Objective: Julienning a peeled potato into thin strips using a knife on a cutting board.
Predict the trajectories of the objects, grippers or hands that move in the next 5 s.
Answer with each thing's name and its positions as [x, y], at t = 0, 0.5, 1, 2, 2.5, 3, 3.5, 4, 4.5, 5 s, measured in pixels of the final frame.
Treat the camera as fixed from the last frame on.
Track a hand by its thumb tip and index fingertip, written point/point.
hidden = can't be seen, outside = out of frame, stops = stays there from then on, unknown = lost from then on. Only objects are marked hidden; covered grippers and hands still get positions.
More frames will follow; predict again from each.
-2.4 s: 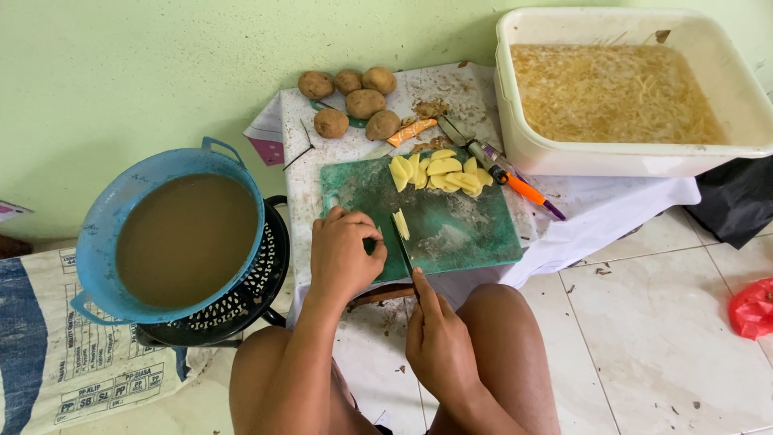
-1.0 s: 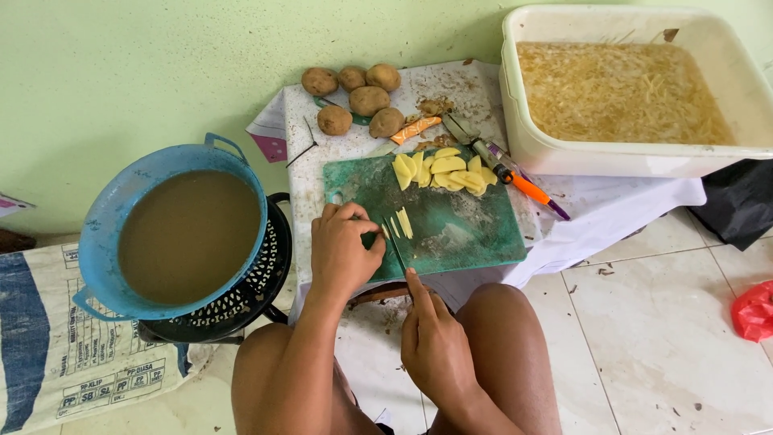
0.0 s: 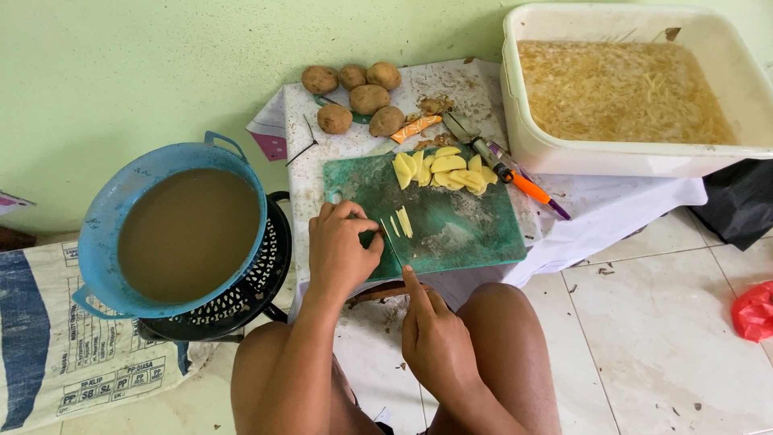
black-handled kitchen knife: [401, 266] [404, 262] [410, 274] [445, 261] [464, 255] [451, 251] [451, 251] [430, 258] [412, 262] [409, 260]
small bunch of potato strips: [400, 224] [401, 222] [400, 222] [435, 211] [475, 208] stops
peeled potato slice: hidden hidden hidden hidden hidden [392, 165] [397, 165] [389, 225] stops
left hand: [377, 237]/[375, 233] [378, 234]/[372, 228] [378, 231]/[362, 227] [368, 214]/[363, 203] [373, 213]/[372, 200] [389, 168]/[386, 147] [399, 171]/[390, 156] [382, 226]/[383, 227] [378, 229]/[378, 224] [388, 239]/[384, 237]
right hand: [417, 313]/[411, 269] [418, 313]/[413, 267] [434, 332]/[424, 287] [453, 305]/[455, 264] [464, 299]/[475, 256] [453, 296]/[460, 253] [452, 294]/[461, 252] [438, 300]/[439, 261] [422, 303]/[418, 261] [417, 306]/[415, 264]

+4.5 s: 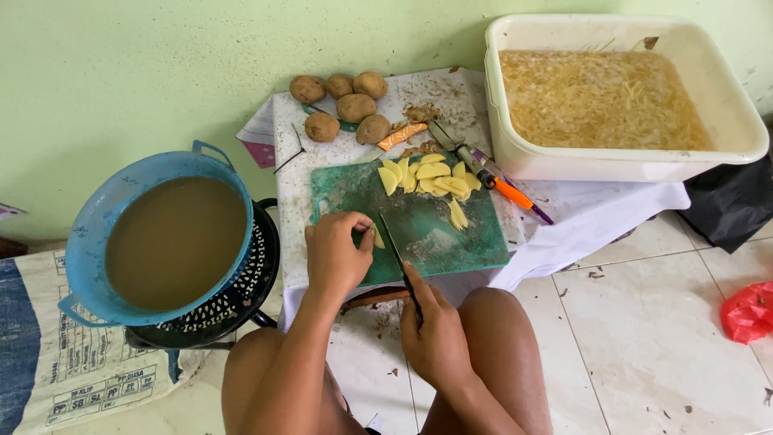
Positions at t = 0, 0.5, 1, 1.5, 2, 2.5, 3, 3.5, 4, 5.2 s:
left hand: [370, 235]/[370, 231] [379, 245]/[376, 243] stops
right hand: [411, 308]/[408, 267] [407, 310]/[405, 270] [406, 312]/[404, 269] [405, 311]/[401, 267] [403, 307]/[400, 263] [420, 327]/[419, 279] [409, 317]/[405, 274] [408, 318]/[404, 272] [405, 310]/[401, 267] [405, 317]/[403, 274]

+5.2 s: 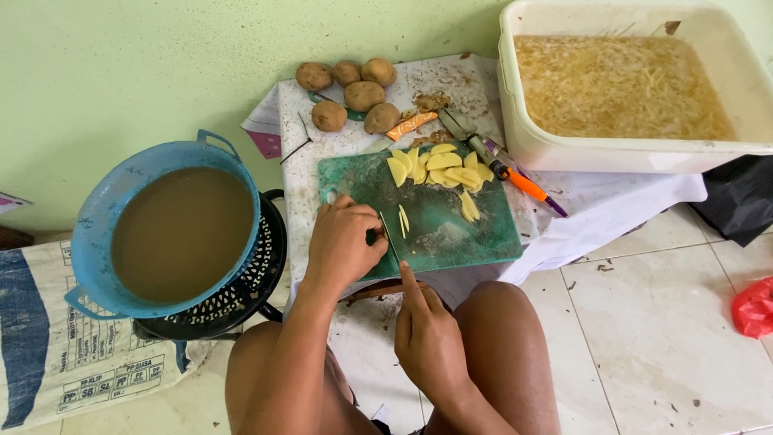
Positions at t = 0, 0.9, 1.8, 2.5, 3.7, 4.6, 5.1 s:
left hand: [379, 238]/[378, 239] [380, 237]/[375, 240] [378, 238]/[375, 242] [380, 237]/[376, 238] [372, 235]/[368, 232] [377, 231]/[363, 229] [371, 227]/[359, 223]
right hand: [409, 312]/[406, 267] [409, 308]/[408, 264] [408, 312]/[405, 267] [412, 313]/[410, 269] [411, 315]/[410, 269] [415, 323]/[412, 276] [421, 324]/[413, 278]

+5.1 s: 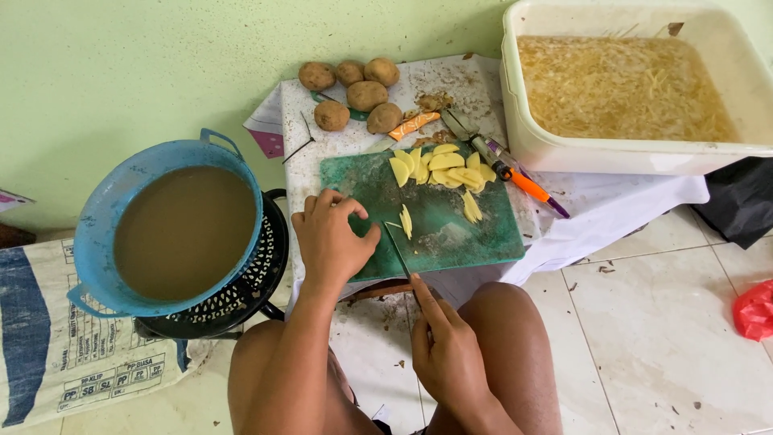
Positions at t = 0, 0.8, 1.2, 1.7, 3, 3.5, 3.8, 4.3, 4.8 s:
black-handled kitchen knife: [407, 271] [460, 257] [462, 252] [447, 264] [421, 275] [475, 282] [471, 342] [480, 301] [495, 286]
peeled potato slice: [405, 221] [431, 211] [441, 212] [455, 217] [452, 211] stops
peeled potato slice: hidden hidden hidden hidden [372, 203] [360, 206] [355, 203] [370, 212] [368, 210]
left hand: [373, 226]/[361, 222] [376, 215]/[374, 206] [458, 246]/[455, 227] [465, 224]/[466, 203] [369, 210]/[371, 206] [361, 216]/[359, 204] [350, 213]/[354, 201] [365, 218]/[366, 201] [364, 216]/[365, 199]
right hand: [423, 323]/[415, 277] [461, 301]/[467, 258] [458, 310]/[461, 261] [449, 312]/[450, 270] [440, 315]/[432, 278] [502, 323]/[489, 288] [489, 370]/[472, 336] [498, 352]/[500, 314] [513, 327]/[514, 288]

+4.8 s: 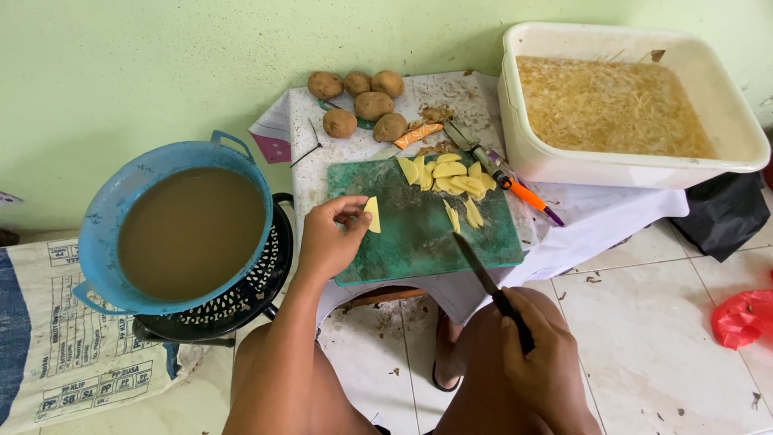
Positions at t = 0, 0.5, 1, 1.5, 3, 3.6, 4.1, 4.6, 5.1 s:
black-handled kitchen knife: [492, 289] [474, 276] [425, 261] [421, 259] [419, 257] [418, 257] [417, 253] [428, 265] [419, 261]
peeled potato slice: [372, 215] [394, 227] [402, 224] stops
left hand: [368, 221]/[369, 205] [388, 228]/[382, 212] [393, 225]/[393, 215] [396, 233]/[396, 232] stops
right hand: [508, 327]/[508, 291] [482, 318]/[485, 278] [433, 296]/[434, 262] [428, 294]/[429, 260] [424, 296]/[425, 263] [424, 297]/[426, 263] [421, 288]/[424, 254] [435, 309]/[435, 271] [424, 302]/[426, 267]

